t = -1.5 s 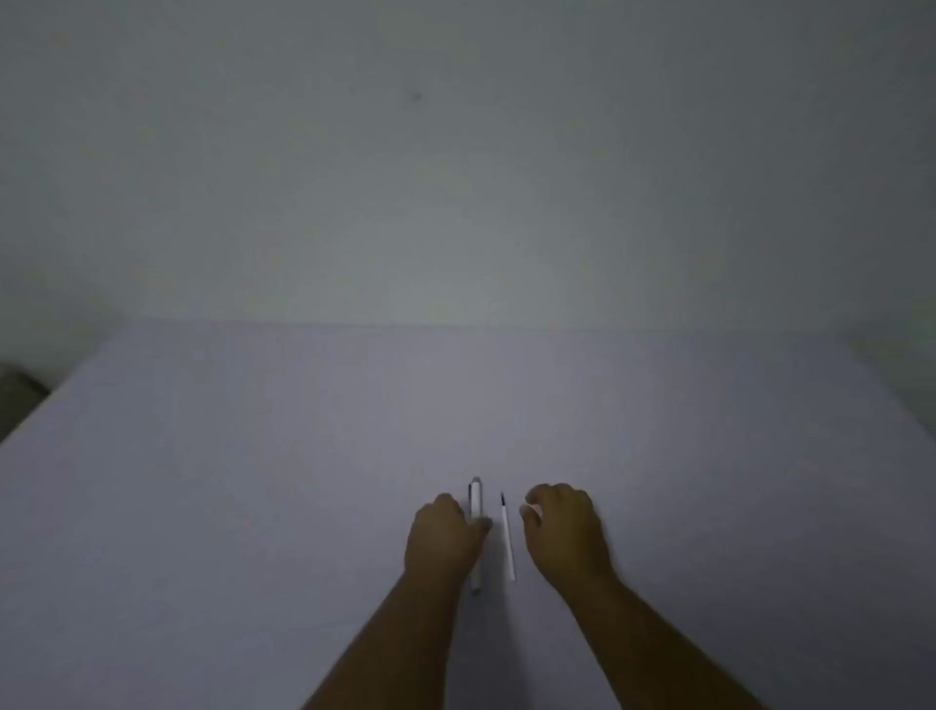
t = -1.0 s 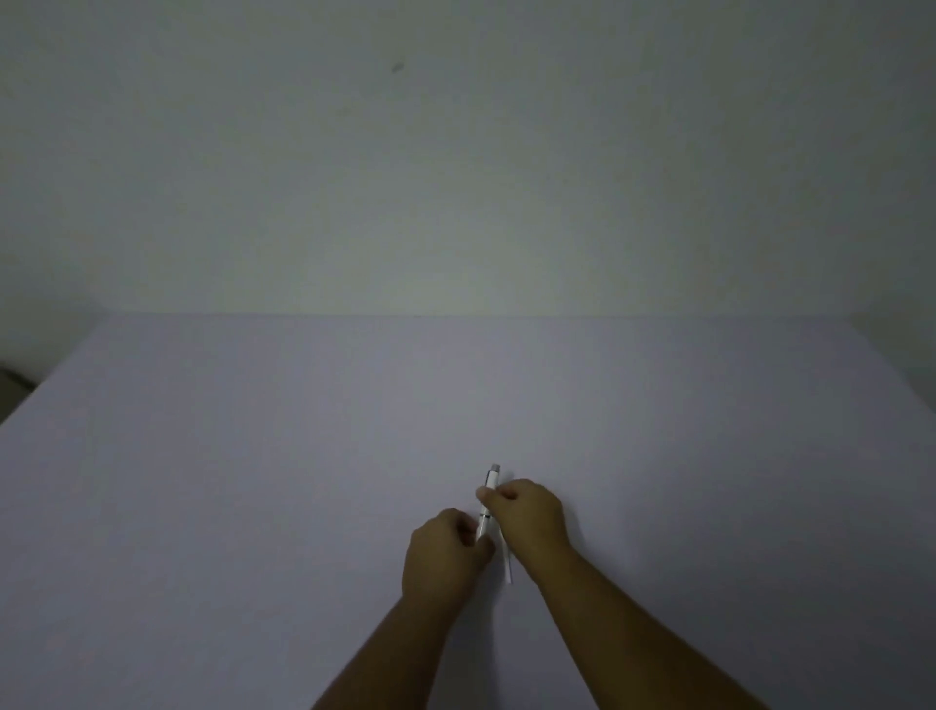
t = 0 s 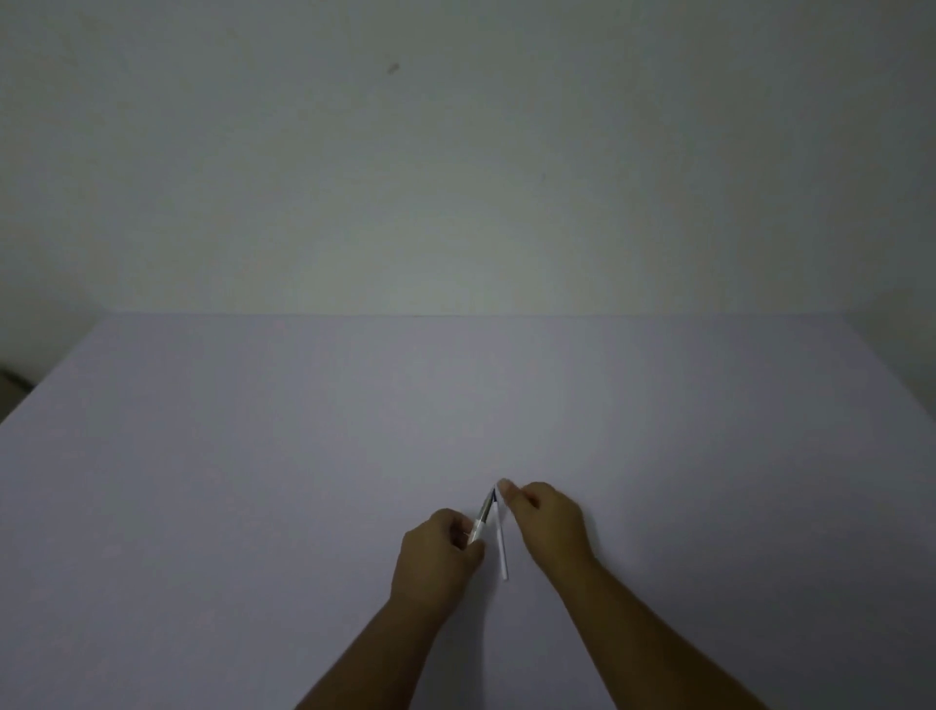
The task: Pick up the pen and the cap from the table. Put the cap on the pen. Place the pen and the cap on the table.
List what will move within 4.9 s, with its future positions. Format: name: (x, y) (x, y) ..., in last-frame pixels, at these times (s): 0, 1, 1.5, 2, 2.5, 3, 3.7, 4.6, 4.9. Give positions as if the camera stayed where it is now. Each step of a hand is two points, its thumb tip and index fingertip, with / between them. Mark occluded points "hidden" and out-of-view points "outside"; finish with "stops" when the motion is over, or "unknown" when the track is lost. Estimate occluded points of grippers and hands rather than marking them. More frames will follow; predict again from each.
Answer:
white pen barrel: (474, 536) (485, 519) (491, 523) (493, 519) (491, 521) (493, 520) (482, 528) (502, 535) (504, 536)
metal pen tip section: (487, 505) (504, 497) (512, 498) (516, 497) (517, 495) (519, 494) (549, 491) (542, 524) (542, 524)
clear refill with dark ink: hidden hidden hidden hidden hidden hidden (499, 512) (525, 502) (570, 490)
left hand: (479, 535)/(473, 528) (486, 512)/(481, 508) (491, 515)/(486, 510) (494, 512)/(489, 510) (490, 515)/(487, 513) (493, 516)/(489, 514) (481, 531)/(493, 515) (505, 532)/(512, 513) (508, 534)/(508, 506)
right hand: (500, 481)/(515, 512) (498, 496)/(494, 489) (504, 494)/(499, 503) (504, 483)/(503, 496) (504, 493)/(499, 478) (510, 489)/(504, 481) (544, 488)/(545, 480) (535, 492)/(528, 494) (567, 471)/(558, 477)

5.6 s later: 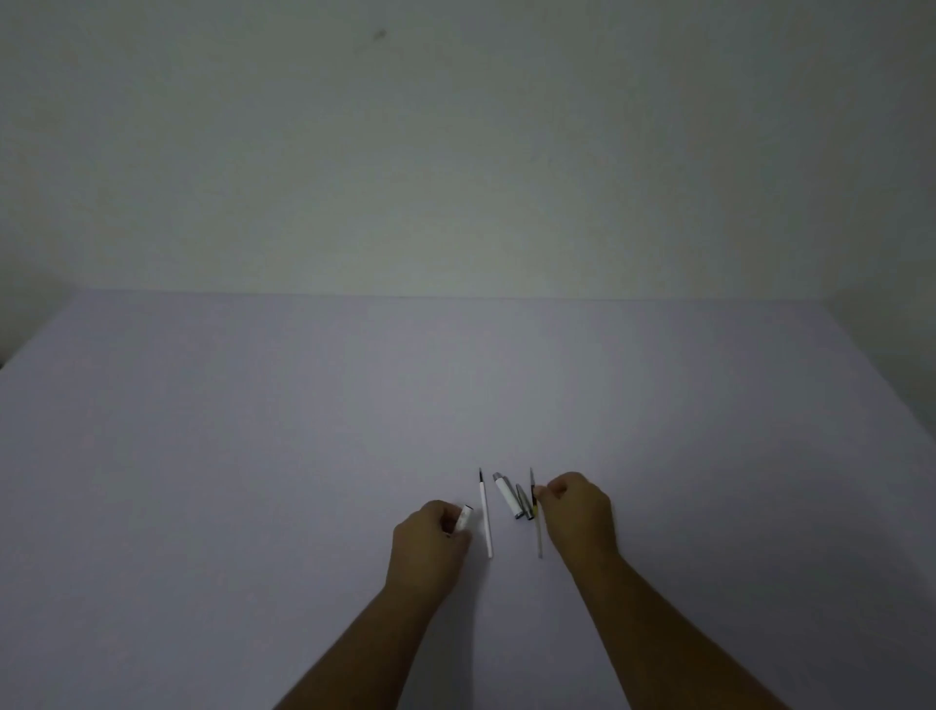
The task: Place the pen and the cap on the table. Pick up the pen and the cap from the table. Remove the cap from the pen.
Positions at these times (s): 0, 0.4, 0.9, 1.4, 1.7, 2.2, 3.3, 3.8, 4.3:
white pen barrel: (462, 521) (445, 520) (467, 526) (487, 524) (498, 517) (474, 526) (496, 524) (504, 519) (500, 510)
metal pen tip section: (525, 502) (525, 502) (525, 502) (525, 502) (525, 502) (523, 502) (534, 457) (525, 477) (519, 479)
white ink refill: (486, 514) (479, 500) (500, 483) (518, 505) (521, 512) (494, 501) (526, 505) (532, 516) hidden
clear refill with dark ink: (535, 512) (551, 538) stops
left hand: (462, 524)/(461, 513) (448, 518)/(440, 511) (469, 529)/(467, 517) (493, 525)/(491, 513) (506, 518)/(505, 509) (484, 526)/(486, 500) (506, 524)/(510, 498) (512, 520)/(510, 494) (507, 509)/(504, 499)
right hand: (539, 484)/(547, 494) (488, 512)/(489, 503) (502, 476)/(499, 485) (524, 472)/(520, 489) (513, 473)/(514, 497) (528, 484)/(537, 491) (535, 456)/(529, 460) (522, 472)/(521, 474) (504, 467)/(509, 478)

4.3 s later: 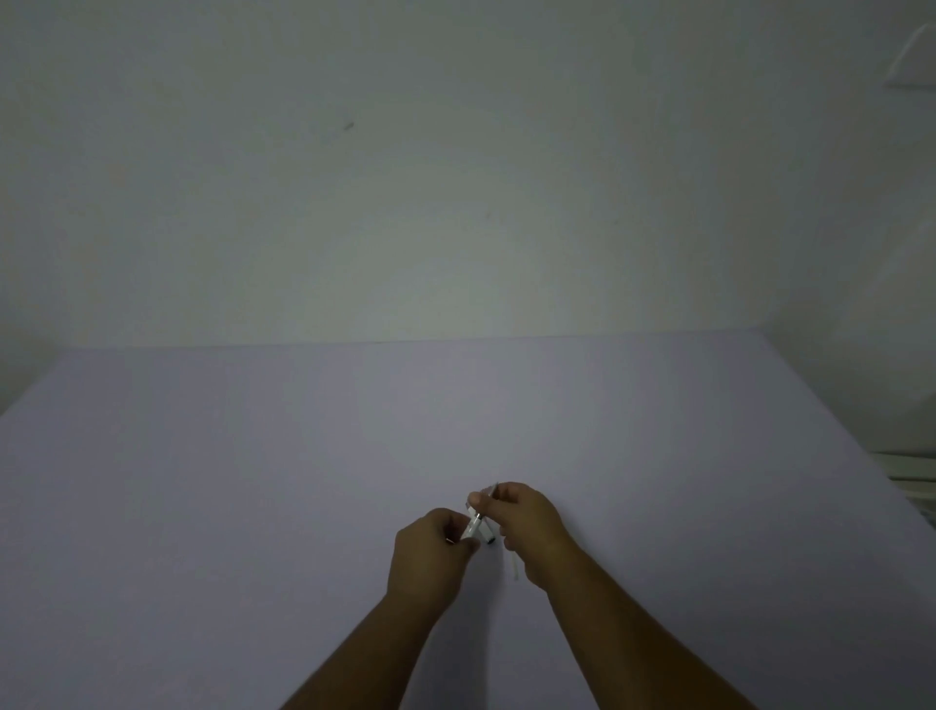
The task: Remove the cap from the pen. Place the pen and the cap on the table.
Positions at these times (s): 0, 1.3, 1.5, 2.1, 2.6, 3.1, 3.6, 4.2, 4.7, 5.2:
white pen barrel: (468, 533) (464, 535) (465, 537) (463, 539) (466, 539) (463, 534) (440, 532) (432, 555) (447, 552) (452, 559)
white pen cap with clip: (484, 530) (484, 530) (484, 530) (484, 530) (484, 530) (484, 530) (484, 530) (476, 509) (468, 483) (465, 504)
metal pen tip section: (484, 502) (479, 508) (480, 509) (479, 511) (483, 508) (479, 507) (453, 500) (439, 514) (455, 515) hidden
left hand: (474, 531)/(472, 522) (470, 539)/(468, 531) (471, 537)/(467, 532) (471, 540)/(467, 535) (474, 540)/(469, 533) (470, 536)/(463, 531) (453, 537)/(443, 528) (448, 550)/(442, 548) (462, 549)/(457, 545) (467, 547)/(466, 551)
right hand: (469, 492)/(475, 502) (469, 498)/(469, 504) (469, 494)/(468, 505) (467, 493)/(468, 509) (469, 492)/(476, 516) (473, 495)/(473, 504) (488, 466)/(491, 479) (471, 498)/(485, 509) (468, 479)/(464, 481) (463, 501)/(459, 511)

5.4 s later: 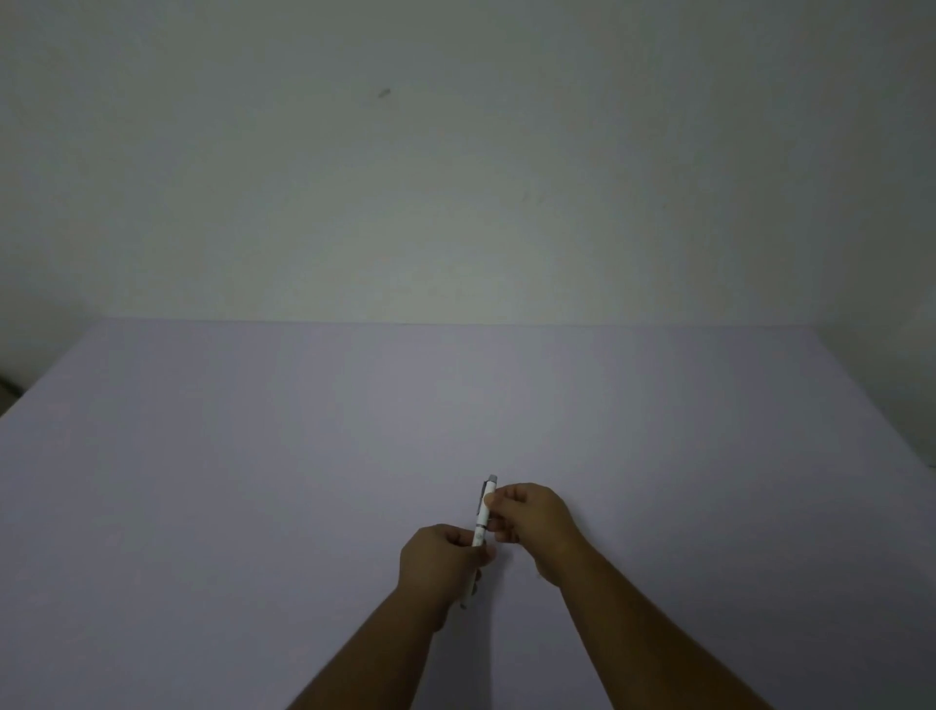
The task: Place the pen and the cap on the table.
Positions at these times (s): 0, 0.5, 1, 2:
clear refill with dark ink: (536, 548) (533, 516) (517, 520) (514, 520)
left hand: (491, 545)/(491, 551) (496, 540)/(480, 528) stops
right hand: (487, 497)/(483, 509) (532, 526)/(540, 530) (517, 532)/(519, 538) (511, 532)/(516, 538)

